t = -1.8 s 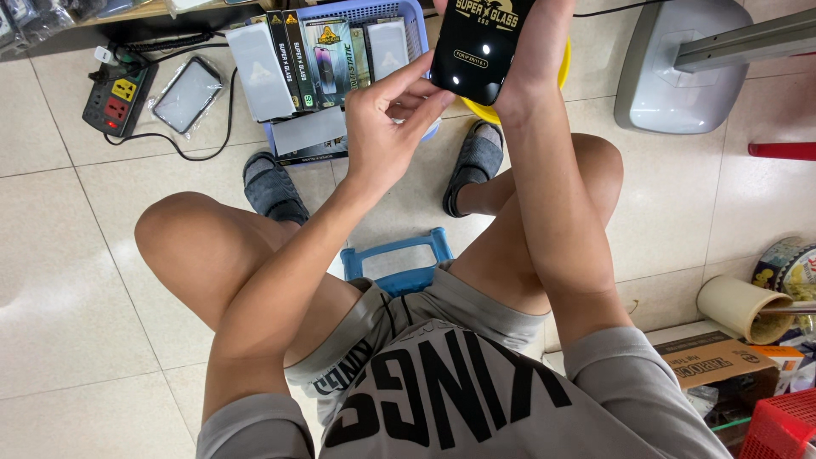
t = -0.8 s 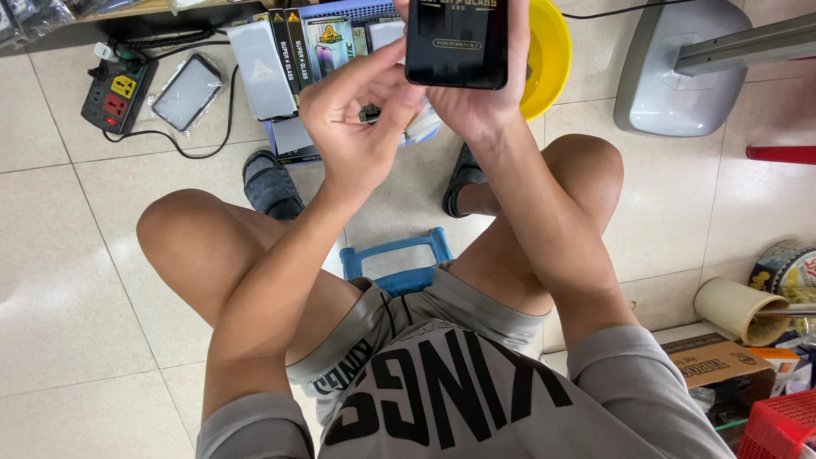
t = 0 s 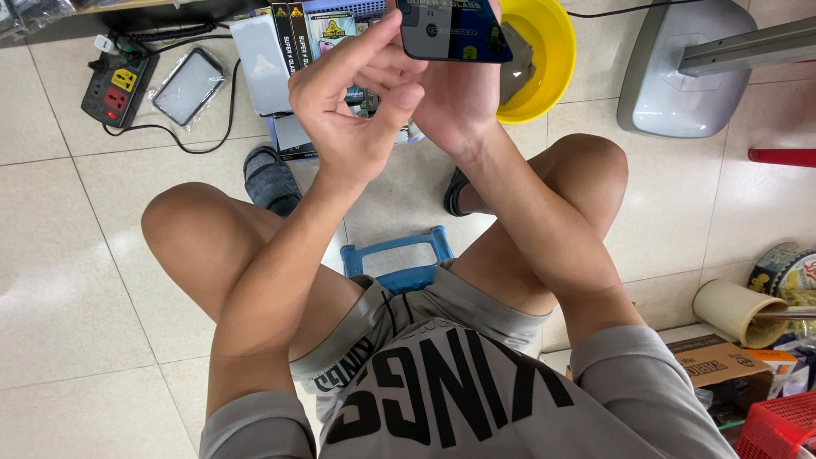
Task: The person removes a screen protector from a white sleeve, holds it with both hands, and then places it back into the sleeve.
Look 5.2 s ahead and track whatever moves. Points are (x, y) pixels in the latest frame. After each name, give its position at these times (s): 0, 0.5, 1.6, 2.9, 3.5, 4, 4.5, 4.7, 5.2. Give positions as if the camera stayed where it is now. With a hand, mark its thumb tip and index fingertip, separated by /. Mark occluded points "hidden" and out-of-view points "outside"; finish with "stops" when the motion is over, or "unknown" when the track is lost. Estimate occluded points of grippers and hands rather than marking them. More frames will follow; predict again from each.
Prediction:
black Super Glass screen protector: (453, 26) (449, 29) (396, 14) (410, 12) (425, 25) (476, 18) (448, 18) (453, 20) (474, 10)
white paper sleeve: (293, 131) (293, 131) (293, 131) (293, 131) (293, 131) (293, 131) (315, 147) (320, 163) (468, 150)
left hand: (421, 84)/(395, 21) (414, 69)/(393, 32) (382, 59)/(375, 11) (335, 23)/(370, 15) (438, 73)/(389, 10) (406, 122)/(397, 99) (344, 155)/(350, 134) (349, 145)/(355, 139) (413, 90)/(404, 98)
right hand: (488, 2)/(404, 2) (478, 5)/outside (497, 6)/outside (465, 22)/outside outside outside outside outside outside

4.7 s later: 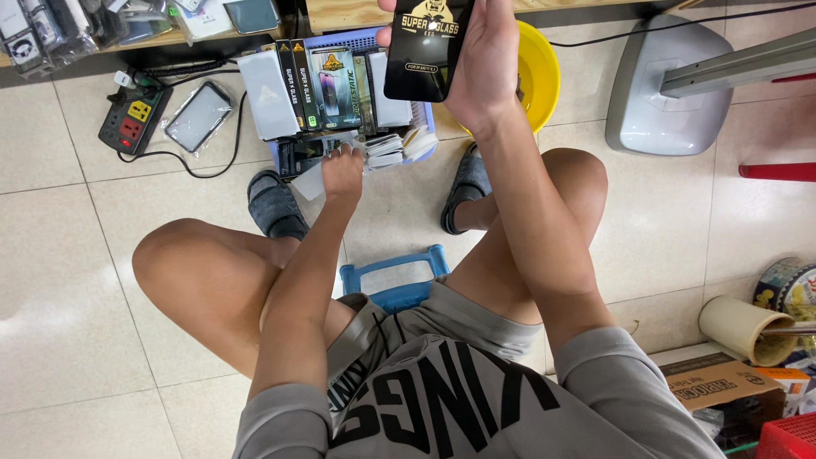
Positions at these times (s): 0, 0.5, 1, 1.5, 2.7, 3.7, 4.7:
black Super Glass screen protector: (428, 36) (444, 25) (464, 19) (443, 27) (394, 41) hidden hidden
white paper sleeve: (316, 176) (409, 113) (401, 107) (364, 88) (360, 134) (299, 88) (390, 86)
left hand: (347, 165)/(353, 158) (399, 102)/(391, 110) (408, 102)/(403, 78) (397, 100)/(396, 82) (389, 93)/(392, 111) (297, 38)/(301, 27) (423, 158)/(429, 151)
right hand: outside outside outside outside outside (357, 70)/(375, 88) (406, 83)/(410, 78)

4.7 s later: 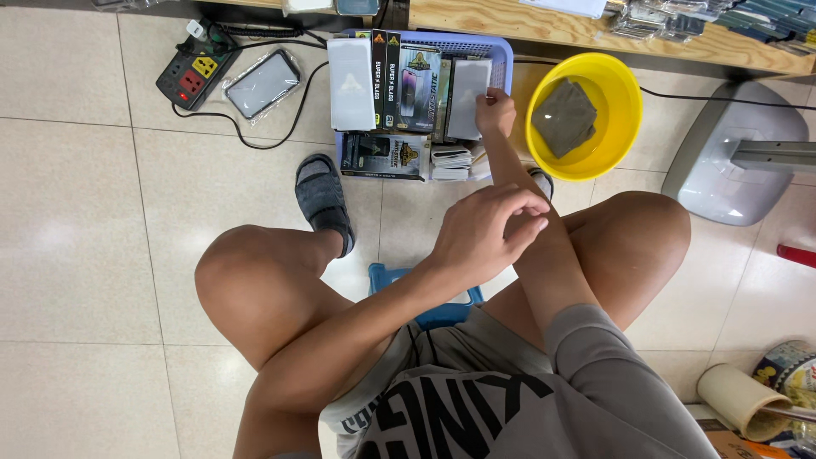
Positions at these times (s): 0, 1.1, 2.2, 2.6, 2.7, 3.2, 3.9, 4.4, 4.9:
black Super Glass screen protector: hidden hidden hidden (486, 29) (492, 25) (565, 96) (605, 129) (598, 131) (691, 116)
white paper sleeve: (351, 84) (351, 79) (478, 131) (488, 123) (492, 121) (526, 182) (543, 207) (531, 206) (496, 178)
left hand: (540, 220)/(543, 211) (551, 226)/(553, 217) (472, 87)/(507, 84) (489, 94)/(519, 94) (491, 97)/(520, 97) (539, 162)/(534, 168) (549, 205)/(551, 195) (534, 207)/(535, 205) (481, 181)/(493, 173)
right hand: (481, 96)/(485, 90) (362, 107)/(381, 115) (478, 216)/(508, 141) (482, 187)/(531, 154) (486, 179)/(534, 155) (599, 105)/(592, 141) (697, 112)/(584, 63) (686, 122)/(560, 97) (813, 117)/(707, 66)

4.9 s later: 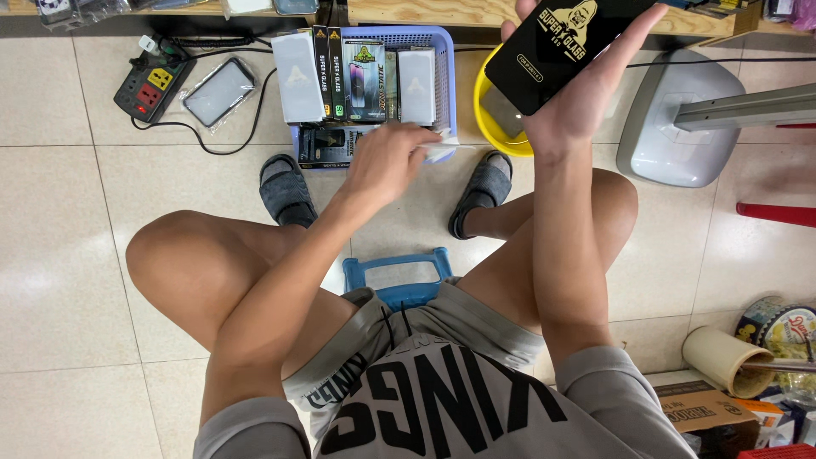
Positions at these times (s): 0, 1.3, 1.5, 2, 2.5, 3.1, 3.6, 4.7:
black Super Glass screen protector: (564, 36) (502, 61) (488, 74) (476, 72) (473, 76) (468, 74) (480, 93) (483, 100)
white paper sleeve: (437, 144) (350, 134) stops
left hand: (423, 148)/(435, 141) (433, 94)/(489, 136) (436, 96)/(498, 115) (433, 99)/(484, 104) (436, 102)/(472, 101) (426, 97)/(475, 95) (435, 109)/(493, 118) (438, 111)/(488, 112)
right hand: (654, 17)/outside (570, 19)/(482, 11) (551, 31)/(450, 31) (545, 25)/(510, 13) (443, 161)/(512, 4) (431, 134)/(511, 13) (514, 33)/(534, 36) (536, 20)/(534, 58)

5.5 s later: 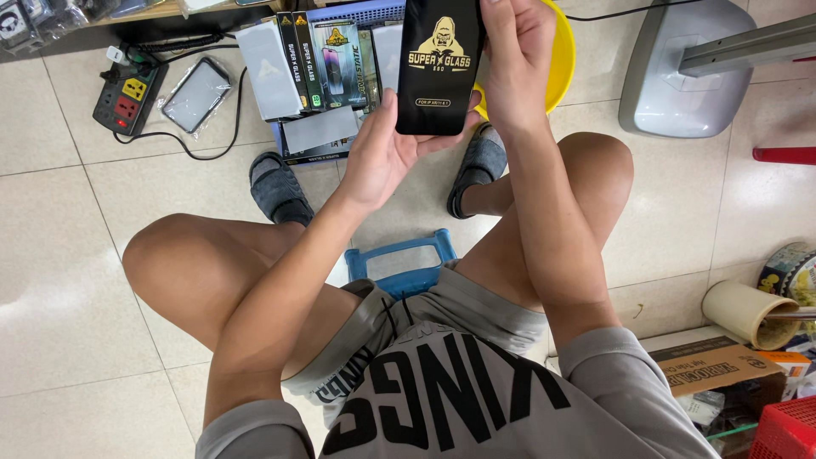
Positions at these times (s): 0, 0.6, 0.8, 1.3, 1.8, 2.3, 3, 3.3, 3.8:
black Super Glass screen protector: (440, 51) (433, 46) (437, 45) (431, 45) (434, 48) (426, 68) (414, 65) stops
left hand: (391, 94)/(451, 80) (427, 110)/(430, 90) (401, 107)/(429, 86) (426, 111)/(430, 91) (429, 114)/(434, 95) (409, 106)/(453, 93) (399, 87)/(412, 66) (392, 83)/(405, 59) (399, 89)/(411, 63)
right hand: outside/(489, 45) outside/(494, 45) outside/(484, 39) (452, 22)/(467, 34) outside/(474, 14) (453, 11)/outside (416, 79)/outside (403, 162)/outside (399, 113)/outside

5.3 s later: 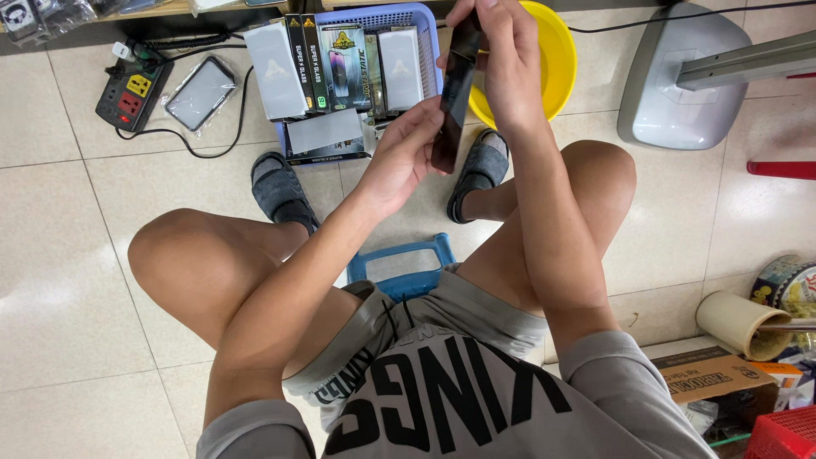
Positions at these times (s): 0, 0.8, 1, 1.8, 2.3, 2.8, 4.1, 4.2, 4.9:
black Super Glass screen protector: (456, 89) (395, 87) (395, 86) (393, 67) (356, 59) (330, 85) (396, 106) (400, 106) (415, 99)
left hand: (441, 118)/(453, 105) (380, 76)/(396, 78) (380, 78)/(395, 74) (384, 75)/(395, 84) (304, 45)/(373, 40) (329, 56)/(341, 41) (380, 75)/(400, 99) (384, 77)/(403, 102) (394, 79)/(407, 53)
right hand: outside/(454, 26) (385, 131)/(388, 38) (383, 126)/(389, 38) (421, 54)/(410, 55) (395, 84)/(404, 77) (359, 126)/(371, 122) (400, 89)/(413, 97) (406, 83)/(417, 94) (433, 80)/(451, 106)

